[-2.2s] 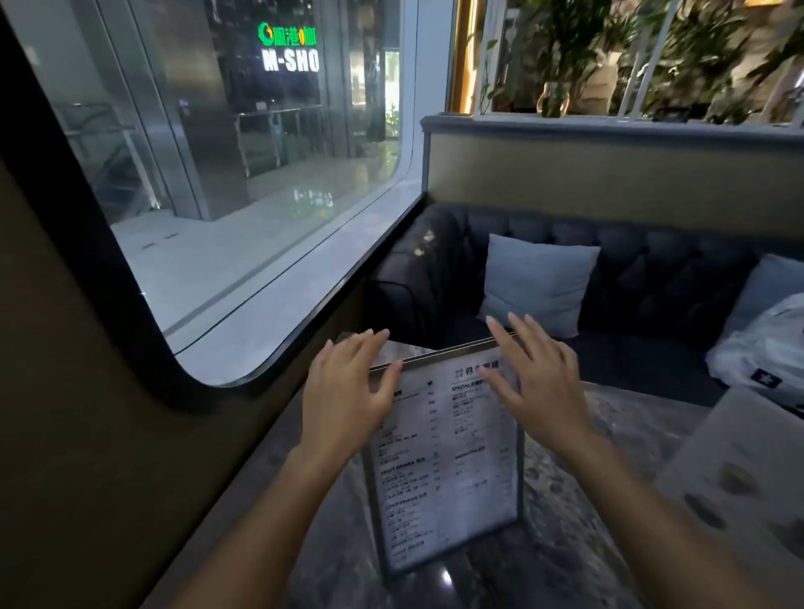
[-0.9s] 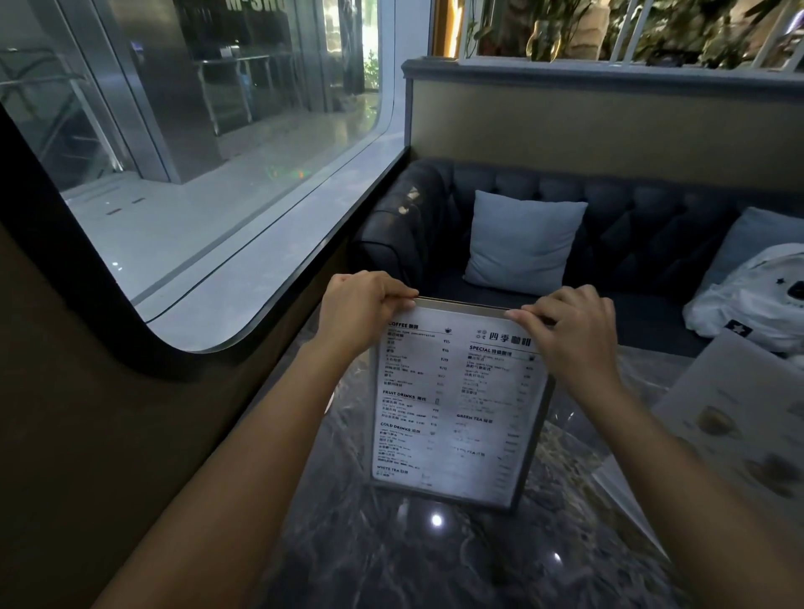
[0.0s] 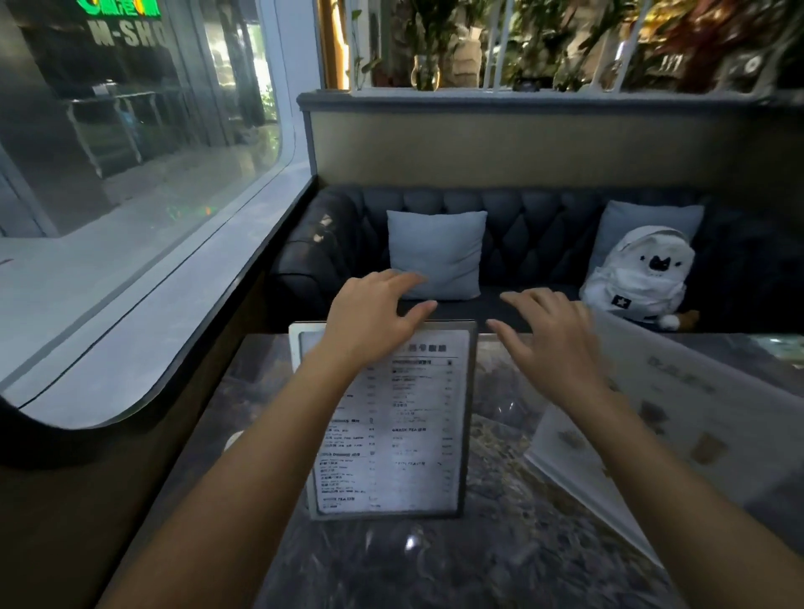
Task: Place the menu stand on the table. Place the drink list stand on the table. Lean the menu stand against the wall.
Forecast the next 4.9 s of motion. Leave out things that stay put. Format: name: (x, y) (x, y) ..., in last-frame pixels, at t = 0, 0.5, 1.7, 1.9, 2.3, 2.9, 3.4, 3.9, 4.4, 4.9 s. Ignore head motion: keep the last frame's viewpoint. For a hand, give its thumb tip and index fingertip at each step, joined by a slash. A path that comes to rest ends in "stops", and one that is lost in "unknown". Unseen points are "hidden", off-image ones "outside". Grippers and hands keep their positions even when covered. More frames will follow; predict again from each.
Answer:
gray-framed text menu stand: (387, 424) (387, 424) (387, 424) (387, 424) (387, 424) (387, 424) (386, 418) (384, 418) (302, 454) (138, 574)
white acrylic drink list stand with pictures: (660, 433) (660, 433) (632, 424) (629, 422) (618, 428) (618, 428) (618, 428) (618, 428) (618, 428) hidden
left hand: (435, 298)/(426, 274) (610, 325)/(628, 297) (608, 345)/(642, 333) (613, 346)/(636, 330) (522, 308)/(516, 270) (325, 339)/(315, 309) (314, 416)/(297, 386) (308, 434)/(313, 417) (215, 498)/(213, 488) outside
right hand: (494, 322)/(507, 298) (697, 367)/(703, 340) (728, 357)/(719, 338) (725, 355)/(720, 335) (619, 319)/(629, 292) (458, 335)/(464, 307) (455, 409)/(468, 377) (461, 418)/(457, 415) (394, 428)/(388, 425) (254, 469)/(248, 472)

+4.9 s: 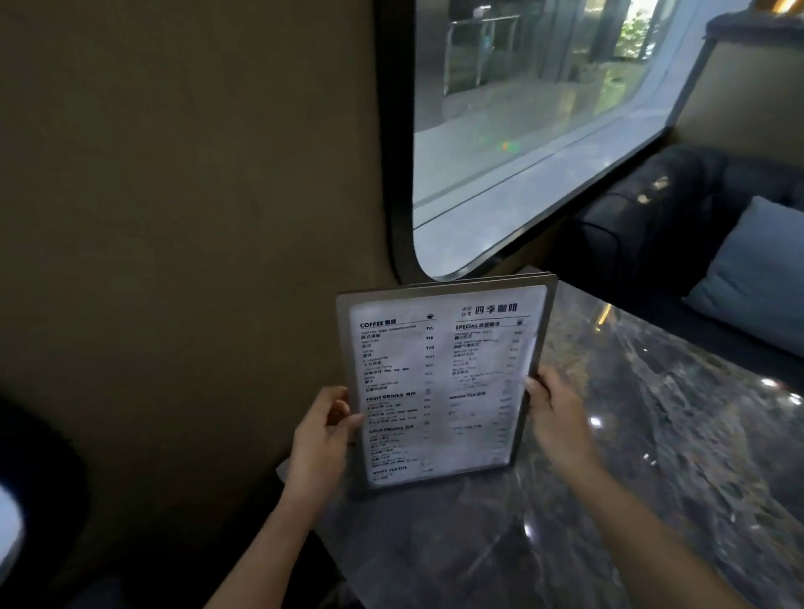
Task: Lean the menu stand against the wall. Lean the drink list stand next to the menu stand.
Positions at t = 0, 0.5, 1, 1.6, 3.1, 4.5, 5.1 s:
gray-framed text menu stand: (443, 387) (377, 412) (370, 425) (367, 427) (329, 370) (303, 386) (303, 386)
left hand: (359, 410)/(359, 392) (309, 468)/(307, 460) (317, 501)/(302, 481) (328, 534)/(310, 514) (288, 476)/(278, 477) outside outside
right hand: (526, 375)/(518, 374) (456, 367)/(449, 364) (451, 381)/(448, 372) (455, 414)/(446, 410) (412, 381)/(415, 383) outside outside

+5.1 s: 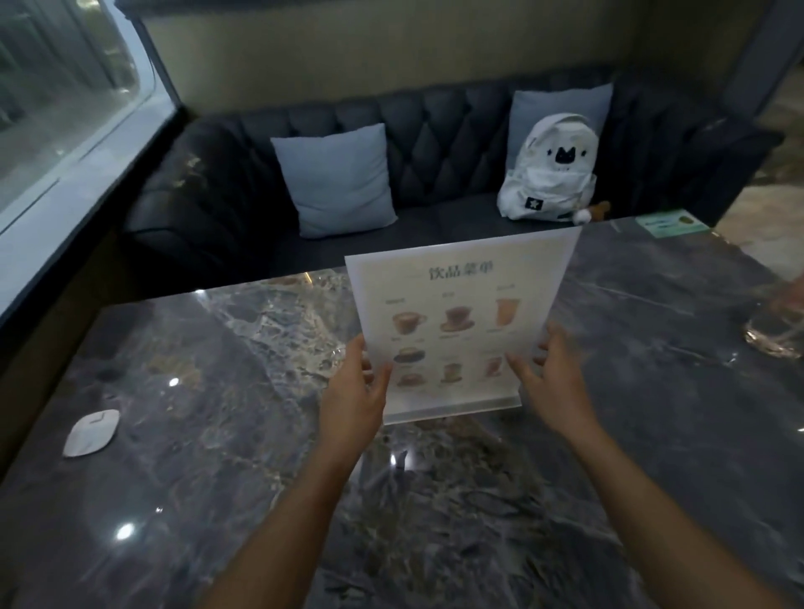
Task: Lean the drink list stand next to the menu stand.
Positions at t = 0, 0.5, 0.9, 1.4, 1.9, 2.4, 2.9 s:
white acrylic drink list stand with pictures: (457, 329) (410, 326) (242, 340) outside outside outside outside
left hand: (392, 359)/(379, 340) (332, 351)/(331, 354) (157, 389)/(155, 398) outside outside outside outside
right hand: (506, 352)/(528, 320) (449, 324)/(475, 306) (292, 324)/(329, 295) (45, 368)/(89, 336) (10, 384)/(28, 362) outside outside

